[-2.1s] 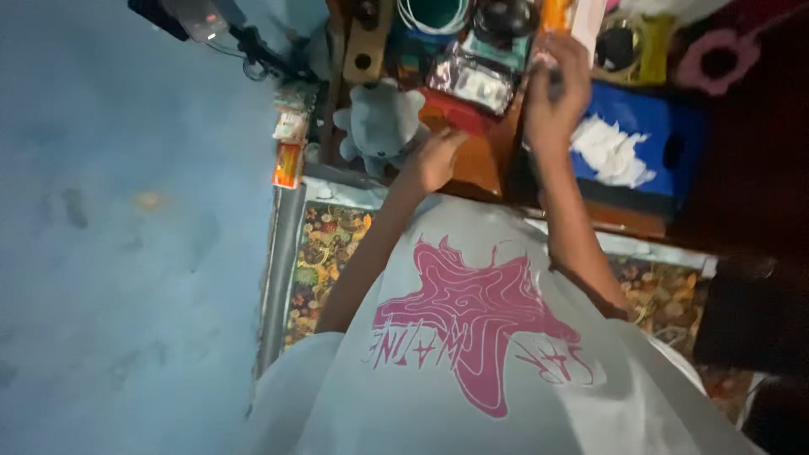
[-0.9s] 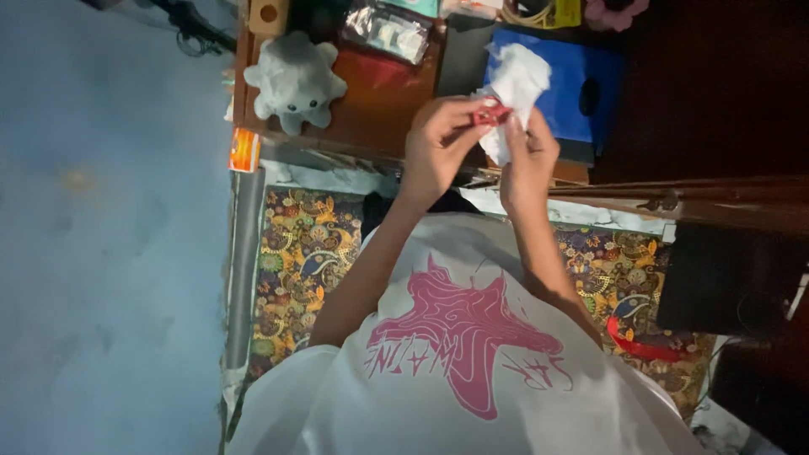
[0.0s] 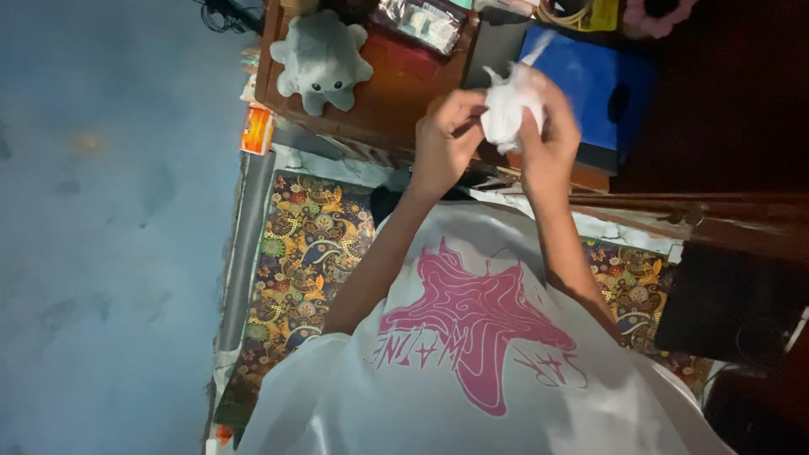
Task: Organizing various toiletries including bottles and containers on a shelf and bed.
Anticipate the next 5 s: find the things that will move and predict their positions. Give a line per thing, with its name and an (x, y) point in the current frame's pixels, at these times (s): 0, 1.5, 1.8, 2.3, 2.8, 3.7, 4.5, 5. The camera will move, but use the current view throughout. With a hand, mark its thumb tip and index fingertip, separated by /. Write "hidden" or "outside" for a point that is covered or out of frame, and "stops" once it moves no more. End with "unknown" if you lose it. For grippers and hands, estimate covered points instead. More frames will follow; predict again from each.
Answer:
small red ornament: hidden (500, 49) (494, 29) (482, 46) outside outside outside outside
crumpled white tissue: (509, 109) (519, 66) (495, 82) (499, 97) (553, 81) (570, 106) stops
left hand: (487, 120)/(488, 98) (471, 70)/(476, 46) (469, 70)/(468, 44) (467, 77)/(463, 55) outside outside outside (499, 154)/(513, 136)
right hand: (524, 111)/(531, 81) (522, 71)/(529, 52) (492, 89)/(506, 65) (497, 97)/(496, 84) (539, 82)/(573, 48) outside outside (528, 156)/(530, 142)

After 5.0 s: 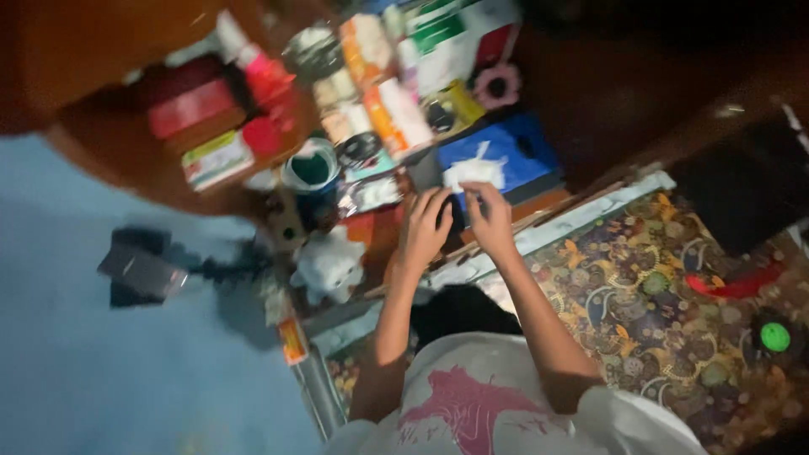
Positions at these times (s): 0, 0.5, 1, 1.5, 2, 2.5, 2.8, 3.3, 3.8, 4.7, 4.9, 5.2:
black HOSE perfume bottle: hidden hidden hidden hidden hidden outside outside outside outside outside (529, 426) (513, 390)
left hand: (449, 205)/(448, 189) (660, 365)/(669, 346) outside outside outside outside outside outside outside outside (489, 404)/(477, 388) (462, 356)/(463, 339)
right hand: (469, 193)/(464, 184) (715, 397)/(728, 386) outside outside outside outside outside outside outside (517, 442)/(518, 435) (526, 336)/(521, 341) (518, 229)/(527, 212)

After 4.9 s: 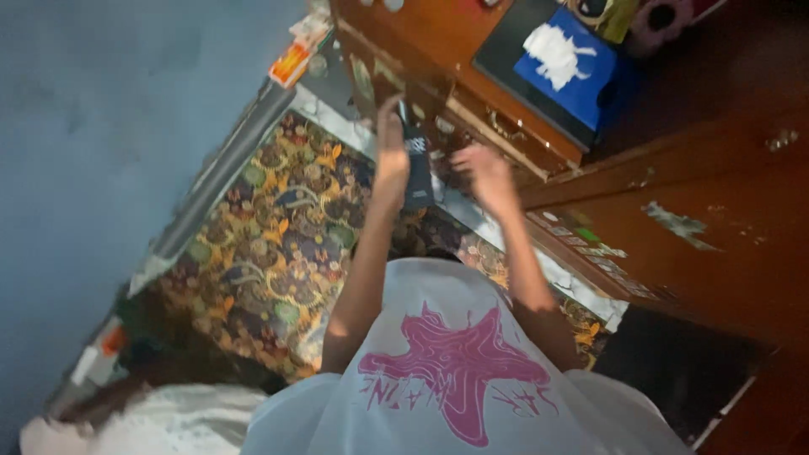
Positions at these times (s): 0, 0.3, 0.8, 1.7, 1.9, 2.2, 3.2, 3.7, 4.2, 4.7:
crumpled white tissue: (555, 56) (555, 56) (620, 29) outside outside outside outside outside outside outside
black HOSE perfume bottle: (416, 162) (437, 126) (469, 63) (488, 33) (483, 36) outside (436, 1) (452, 32) (463, 91) (511, 106)
left hand: (393, 124)/(396, 106) (410, 78)/(424, 80) (449, 27)/(456, 36) (476, 16)/(491, 8) (481, 4)/outside outside outside outside (460, 41)/(464, 42) (520, 117)/(514, 81)
right hand: (473, 151)/(459, 159) (582, 63)/(611, 56) (584, 83)/(607, 72) (493, 59)/(500, 11) (492, 65)/(493, 19) (453, 71)/(454, 19) (457, 40)/(459, 10) (480, 52)/(480, 36) (511, 16)/(490, 16) (587, 26)/(555, 47)

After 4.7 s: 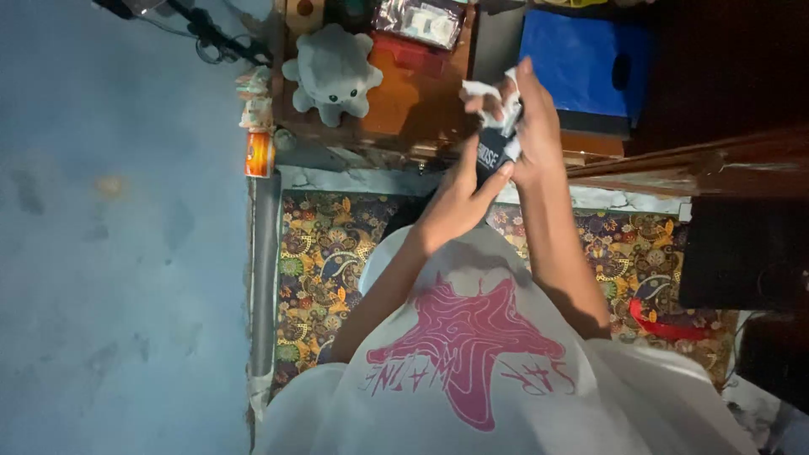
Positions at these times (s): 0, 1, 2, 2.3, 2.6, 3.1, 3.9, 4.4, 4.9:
crumpled white tissue: (493, 101) (434, 76) (415, 85) (433, 102) (447, 99) (416, 113) (404, 91) (414, 95) (451, 67)
black HOSE perfume bottle: (494, 149) (417, 84) (406, 96) (402, 77) (416, 73) (386, 99) (369, 101) (363, 116) (367, 104)
left hand: (505, 169)/(487, 132) (390, 58)/(437, 30) (364, 75)/(403, 54) (379, 65)/(406, 46) (388, 51)/(425, 37) (351, 82)/(378, 68) (346, 105)/(367, 79) (338, 115)/(344, 107) (372, 109)/(374, 93)
right hand: (533, 62)/(510, 91) (439, 105)/(431, 71) (433, 100)/(429, 97) (445, 113)/(436, 97) (459, 109)/(446, 87) (429, 128)/(416, 113) (413, 114)/(403, 86) (423, 122)/(414, 97) (472, 86)/(464, 65)

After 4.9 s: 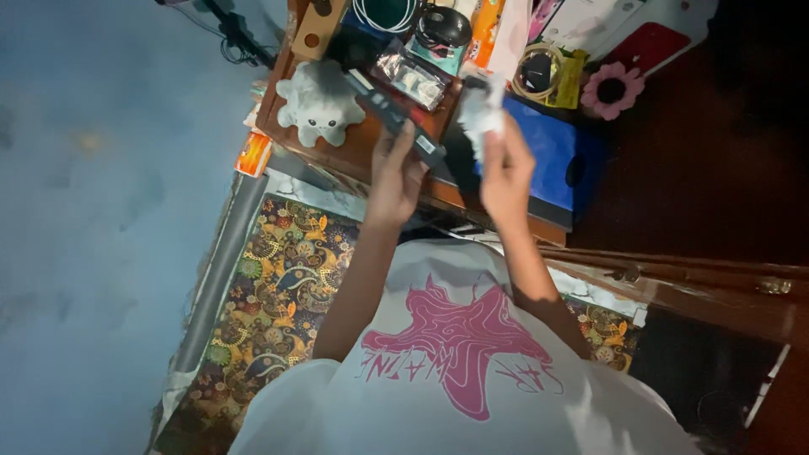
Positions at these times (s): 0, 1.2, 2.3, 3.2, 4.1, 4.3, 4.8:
crumpled white tissue: (480, 111) (525, 80) (470, 144) (534, 160) (532, 207) stops
black HOSE perfume bottle: (399, 123) (499, 130) (473, 112) (443, 85) outside outside outside
left hand: (403, 127)/(407, 116) (490, 143)/(477, 124) (443, 121)/(471, 109) (449, 93)/(440, 54) outside outside outside
right hand: (495, 130)/(490, 112) (548, 73)/(521, 70) (477, 166)/(478, 130) (548, 148)/(564, 140) outside outside outside

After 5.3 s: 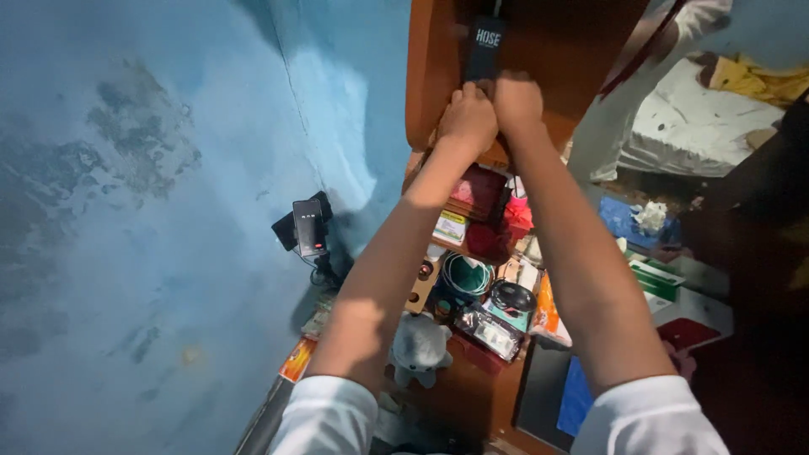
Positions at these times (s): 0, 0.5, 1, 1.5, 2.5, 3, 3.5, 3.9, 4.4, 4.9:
left hand: (480, 111)/(477, 93) (474, 102)/(465, 103) outside outside unknown
right hand: (487, 82)/(504, 86) (488, 92)/(497, 96) outside outside outside outside outside outside outside outside

